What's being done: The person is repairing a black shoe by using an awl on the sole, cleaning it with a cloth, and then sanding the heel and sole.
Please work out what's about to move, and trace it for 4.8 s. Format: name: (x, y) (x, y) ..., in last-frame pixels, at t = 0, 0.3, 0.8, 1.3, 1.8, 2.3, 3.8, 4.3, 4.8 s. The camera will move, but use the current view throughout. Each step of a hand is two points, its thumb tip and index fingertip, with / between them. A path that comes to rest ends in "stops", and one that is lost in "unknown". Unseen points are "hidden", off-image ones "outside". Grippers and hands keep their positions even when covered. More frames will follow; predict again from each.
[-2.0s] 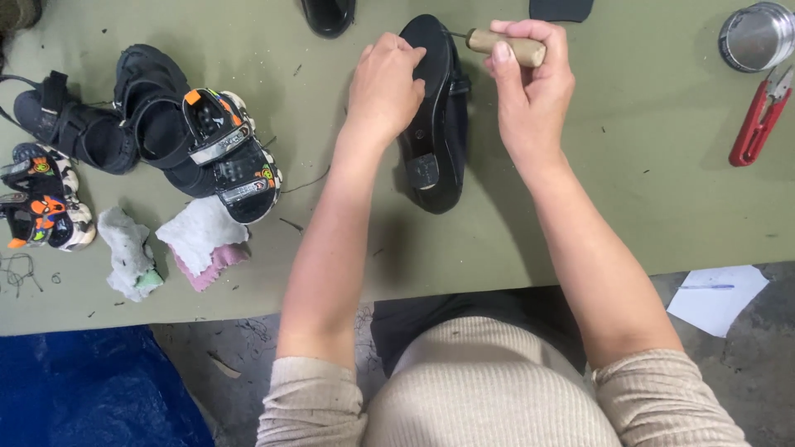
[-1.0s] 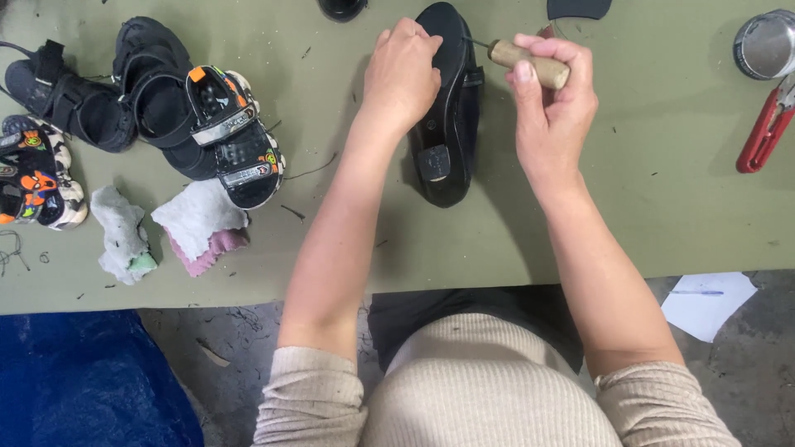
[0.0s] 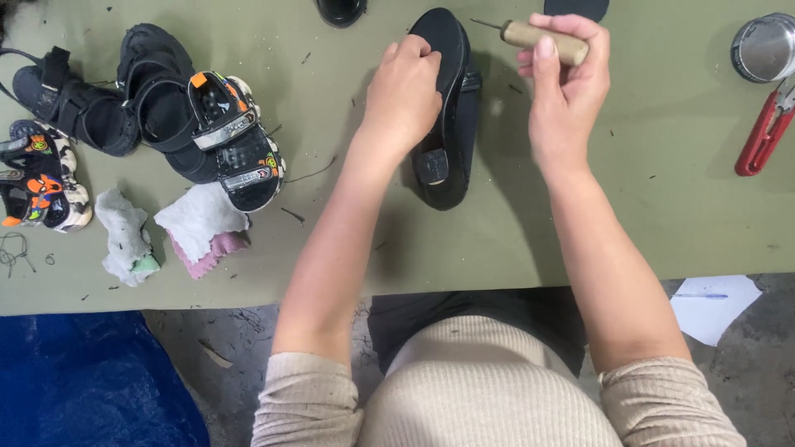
wooden-handled awl: (537, 40) (523, 49) (528, 99) (540, 108) (508, 116) (510, 117) outside (559, 53) (545, 92)
left hand: (412, 91)/(423, 84) (406, 91)/(420, 90) (419, 89)/(427, 77) (426, 87)/(432, 62) (431, 89)/(432, 67) (434, 82)/(431, 33) (396, 143)/(424, 89) (390, 133)/(406, 83) (392, 139)/(401, 95)
right hand: (546, 40)/(553, 27) (529, 48)/(535, 38) (532, 104)/(539, 91) (549, 107)/(556, 95) (511, 126)/(521, 108) (505, 121)/(521, 97) outside (586, 46)/(598, 42) (561, 96)/(569, 109)

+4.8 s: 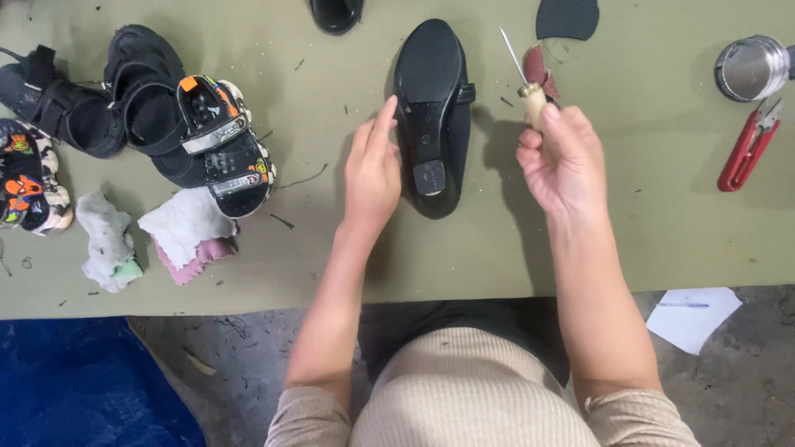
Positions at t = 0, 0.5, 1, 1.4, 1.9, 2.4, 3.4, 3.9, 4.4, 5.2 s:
wooden-handled awl: (534, 102) (513, 94) (492, 91) (490, 77) (490, 73) (466, 40) (520, 108) (578, 151) (595, 152) (602, 153)
small black rubber heel piece: (430, 176) (430, 176) (430, 176) (430, 176) hidden hidden hidden (342, 217) (347, 221) (406, 156)
left hand: (382, 144)/(392, 100) (385, 177)/(389, 142) (399, 175)/(404, 141) (441, 111)/(432, 69) (451, 96)/(421, 63) (435, 87)/(403, 45) (426, 106)/(409, 54) (339, 227)/(321, 199) (341, 229)/(336, 216) (388, 168)/(394, 152)
right hand: (550, 107)/(557, 120) (515, 91)/(504, 76) (487, 87)/(485, 80) (491, 71)/(482, 51) (490, 73)/(476, 49) (476, 44)/(457, 28) (528, 109)/(505, 86) (570, 136)/(561, 110) (588, 150)/(585, 123) (592, 155)/(594, 125)

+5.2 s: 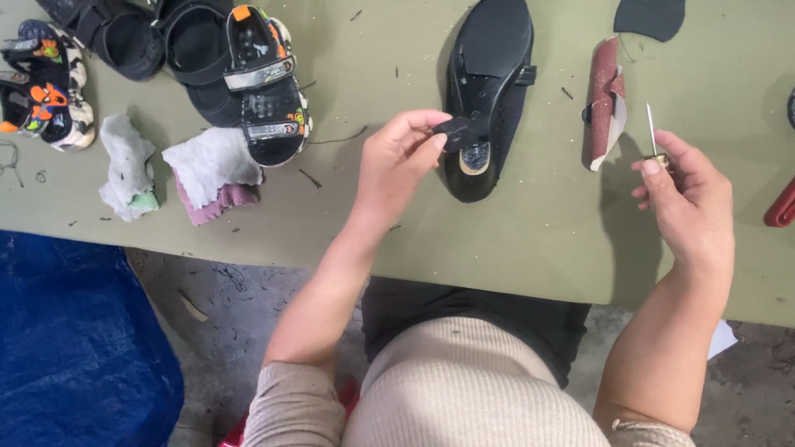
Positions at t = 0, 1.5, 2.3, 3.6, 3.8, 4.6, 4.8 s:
wooden-handled awl: (658, 164) (645, 171) (626, 178) (615, 141) (578, 105) (501, 35) (511, 7)
small black rubber heel piece: (457, 132) (473, 160) stops
left hand: (438, 140)/(448, 124) (477, 177)/(487, 121) (466, 168)/(465, 147) (480, 169)/(476, 155) (481, 172)/(471, 146) (445, 116)/(485, 64) (437, 119)/(484, 64)
right hand: (649, 164)/(655, 133) (638, 174)/(639, 143) (621, 181)/(620, 152) (604, 154)/(618, 92) (576, 123)/(575, 72) (505, 30)/(485, 43) (513, 13)/(492, 13)

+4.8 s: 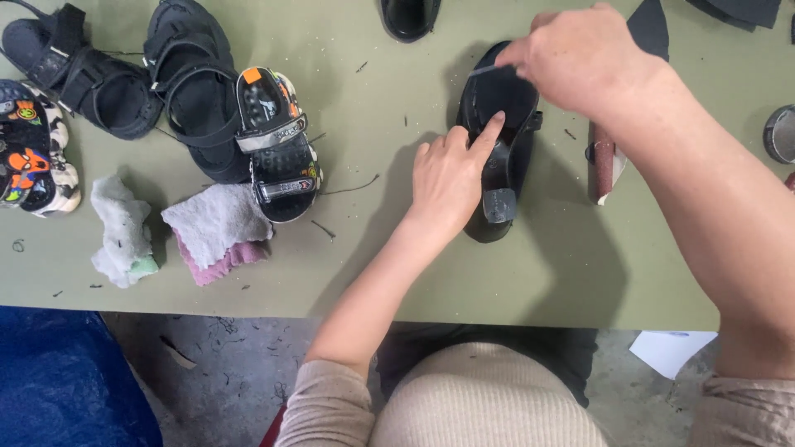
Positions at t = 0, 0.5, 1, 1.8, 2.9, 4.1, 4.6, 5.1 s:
wooden-handled awl: (518, 63) (573, 67) (582, 106) (561, 162) (567, 92) (599, 55) (574, 64) (552, 72)
left hand: (450, 167)/(496, 117) (451, 165)/(494, 118) (444, 167)/(494, 118) (447, 163)/(493, 117) (446, 148)/(478, 119) (444, 144)/(486, 112) (455, 142)/(495, 119) (456, 145)/(495, 117)
right hand: (522, 69)/(499, 67) (585, 68)/(570, 72) (591, 111)/(575, 98) (566, 173)/(548, 155) (570, 87)/(587, 74) (664, 22)/(632, 66) unknown

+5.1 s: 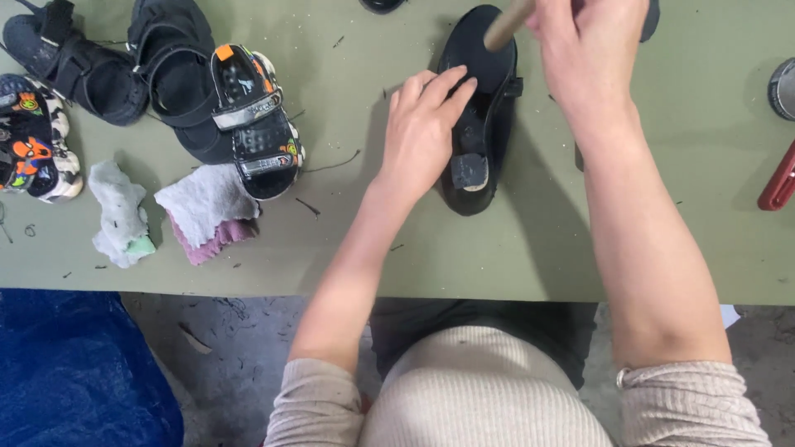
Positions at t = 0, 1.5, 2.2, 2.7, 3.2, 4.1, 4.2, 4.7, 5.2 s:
wooden-handled awl: (512, 21) outside outside outside outside hidden hidden (718, 176) (717, 185)
small black rubber heel piece: (468, 170) (468, 170) (468, 170) (468, 170) (468, 170) (468, 170) (455, 152) stops
left hand: (430, 112)/(468, 79) (421, 109)/(445, 83) (454, 85)/(471, 68) (424, 92)/(459, 36) (426, 98)/(461, 53) (427, 159)/(438, 118) (435, 170)/(447, 133) (436, 157)/(455, 143) (450, 160)/(469, 155)
right hand: outside/(561, 20) outside (550, 0)/(546, 3) (527, 6)/(516, 1) outside (664, 51)/(665, 35) (693, 62)/(697, 48) (717, 96)/(723, 83) (709, 100)/(712, 88)

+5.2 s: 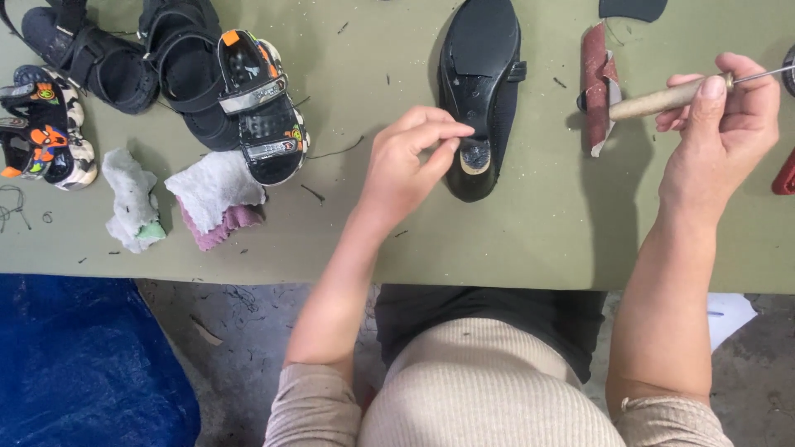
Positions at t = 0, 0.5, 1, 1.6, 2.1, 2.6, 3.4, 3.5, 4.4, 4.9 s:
wooden-handled awl: (681, 94) (657, 104) (685, 106) (675, 113) (698, 117) (696, 73) stops
small black rubber heel piece: (457, 134) (479, 144) (477, 154) (476, 157) (462, 141) (477, 139) (501, 187) (502, 187) (476, 162) (474, 159)
left hand: (451, 142)/(470, 136) (456, 145)/(479, 115) (455, 150)/(471, 150) (457, 165)/(475, 161) (449, 150)/(463, 133) (454, 148)/(453, 117) (489, 183)/(494, 161) (495, 189)/(498, 162) (448, 185)/(446, 164) (471, 182)/(470, 159)
right hand: (715, 76)/(719, 65) (701, 81)/(705, 69) (714, 85)/(717, 75) (701, 91)/(704, 80) (721, 79)/(754, 58) (699, 46)/(757, 11) (494, 212)/(499, 155) (494, 212)/(504, 157) (482, 185)/(478, 147) (483, 185)/(475, 137)

